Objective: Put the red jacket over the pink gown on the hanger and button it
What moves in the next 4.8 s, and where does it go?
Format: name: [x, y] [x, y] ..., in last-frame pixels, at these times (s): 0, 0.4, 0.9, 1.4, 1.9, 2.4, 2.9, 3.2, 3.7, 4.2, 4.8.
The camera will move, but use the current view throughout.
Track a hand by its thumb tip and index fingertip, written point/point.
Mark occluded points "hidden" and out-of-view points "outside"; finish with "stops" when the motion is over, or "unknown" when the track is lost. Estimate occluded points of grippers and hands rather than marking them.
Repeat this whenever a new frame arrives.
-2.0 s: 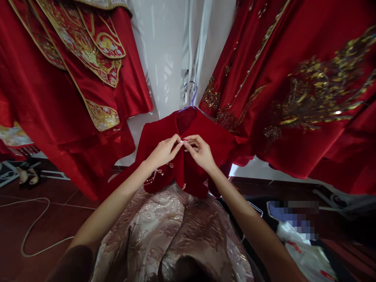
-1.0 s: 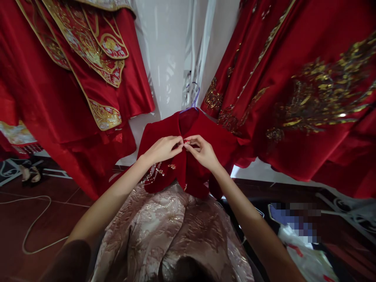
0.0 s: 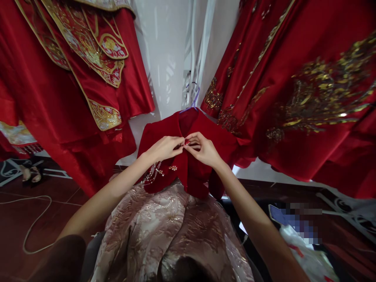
left hand: [182, 148]/[182, 150] [186, 153]/[188, 148] [177, 156]/[178, 150] [165, 160]/[160, 156] [166, 156]/[163, 153] [165, 152]/[165, 151] stops
right hand: [186, 149]/[188, 140] [186, 146]/[187, 137] [198, 159]/[201, 148] [197, 169]/[199, 163] [195, 174]/[194, 171] [167, 160]/[166, 155] [166, 155]/[169, 154] [165, 157]/[168, 156] [167, 154]/[166, 154] stops

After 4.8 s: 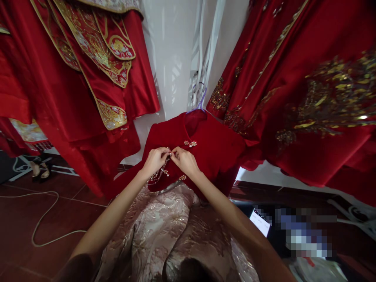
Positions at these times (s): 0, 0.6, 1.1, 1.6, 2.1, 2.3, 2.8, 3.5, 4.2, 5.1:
left hand: [169, 154]/[173, 153] [172, 155]/[171, 153] [173, 176]/[173, 170] [170, 176]/[167, 174] [169, 176]/[168, 172] [171, 177]/[169, 173] [172, 178]/[171, 174] [172, 179]/[170, 175] [172, 179]/[171, 177] [171, 182]/[169, 176]
right hand: [173, 155]/[173, 154] [176, 166]/[178, 157] [184, 183]/[184, 178] [184, 178]/[189, 177] [175, 177]/[175, 176] [174, 177]/[174, 176] [175, 173]/[174, 173] [175, 175]/[175, 173] [174, 177]/[173, 174] [173, 181]/[174, 173]

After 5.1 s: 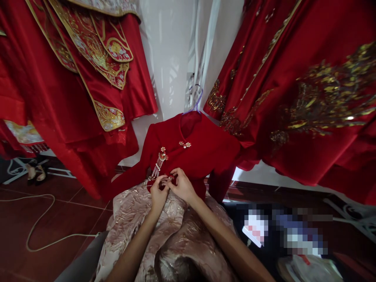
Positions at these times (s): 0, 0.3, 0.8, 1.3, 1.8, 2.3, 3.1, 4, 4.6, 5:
red jacket: [187, 154] [188, 154] [188, 155] [188, 155] [189, 155] [190, 155] [192, 155] [190, 155] [191, 134] [190, 144]
pink brocade gown: [177, 226] [177, 226] [177, 226] [177, 226] [177, 226] [177, 226] [177, 226] [177, 226] [177, 226] [182, 214]
left hand: [169, 183]/[167, 177] [171, 183]/[170, 179] [171, 183]/[169, 182] [166, 162]/[167, 162] [168, 156]/[168, 154] [185, 148]/[186, 145] [190, 148]/[190, 146] [173, 132]/[176, 119] [152, 131]/[156, 125] [145, 150]/[149, 148]
right hand: [171, 182]/[172, 174] [175, 179]/[173, 174] [173, 179]/[172, 176] [178, 182]/[176, 181] [180, 182]/[178, 181] [184, 186]/[182, 186] [185, 186]/[184, 185] [181, 130]/[202, 127] [212, 130]/[223, 135] [234, 122]/[232, 134]

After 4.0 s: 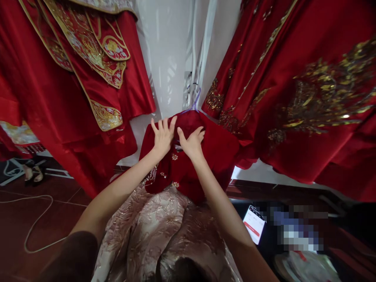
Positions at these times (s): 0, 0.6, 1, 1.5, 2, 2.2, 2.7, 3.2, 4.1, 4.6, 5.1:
red jacket: [187, 155] [189, 134] [188, 144] [141, 175] stops
pink brocade gown: [176, 226] [176, 226] [179, 215] [180, 211] [179, 212] [179, 213] [181, 218] [183, 219] [182, 218] [183, 218] [179, 218]
left hand: [171, 131]/[174, 119] [151, 131]/[154, 124] [143, 150]/[147, 148] [164, 126]/[166, 128] [152, 129]/[153, 132] [151, 133]/[150, 140] [170, 145]/[172, 149] [173, 136]/[176, 143] [173, 138]/[173, 144] [181, 141]/[180, 148] [184, 144]/[187, 148]
right hand: [179, 129]/[200, 127] [210, 129]/[221, 135] [232, 122]/[230, 133] [232, 130]/[231, 138] [240, 135]/[237, 139] [242, 145]/[240, 149] [239, 154]/[237, 156] [243, 153]/[238, 157] [245, 143]/[241, 147] [230, 127]/[230, 132] [225, 125]/[223, 130]

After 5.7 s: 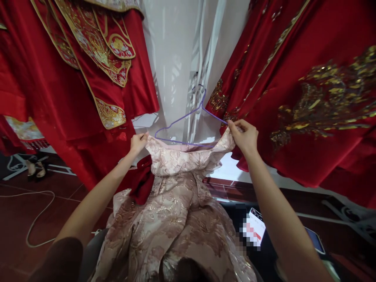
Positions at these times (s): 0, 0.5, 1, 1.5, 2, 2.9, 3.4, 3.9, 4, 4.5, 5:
red jacket: [142, 179] [142, 179] [143, 178] [143, 172] [161, 157] [159, 149] [177, 138] [186, 139] [188, 138] [197, 137] [200, 140]
left hand: [149, 133]/[146, 142] [157, 124]/[157, 131] [151, 150]/[149, 144] [147, 149]/[147, 150] [175, 110]/[174, 114] [173, 123]/[172, 126] [170, 120]/[168, 123] [172, 122]/[169, 125] [172, 122]/[169, 125] [172, 122]/[170, 125] [176, 127]/[174, 129]

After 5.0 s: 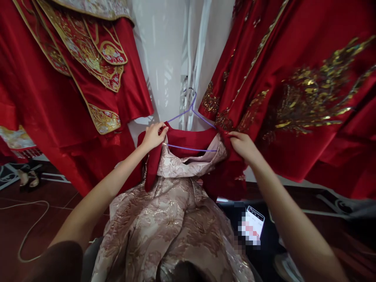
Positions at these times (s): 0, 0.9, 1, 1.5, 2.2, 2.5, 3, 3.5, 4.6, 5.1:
red jacket: [188, 142] [184, 142] [183, 156] stops
left hand: [169, 130]/[168, 132] [173, 133]/[173, 134] [183, 137]/[182, 138] [179, 149]/[177, 146] [181, 150]/[181, 146] [182, 151]/[182, 146] [182, 150]/[183, 146] [182, 149]/[183, 145] [183, 150]/[185, 145] [177, 151]/[178, 148]
right hand: [231, 141]/[223, 139] [191, 146]/[192, 141] [187, 146]/[187, 143] [187, 149]/[185, 145] [184, 149]/[186, 145] [184, 149]/[186, 144] [184, 149]/[186, 143] [183, 148]/[186, 144] [182, 146]/[186, 143] [180, 164]/[186, 156]

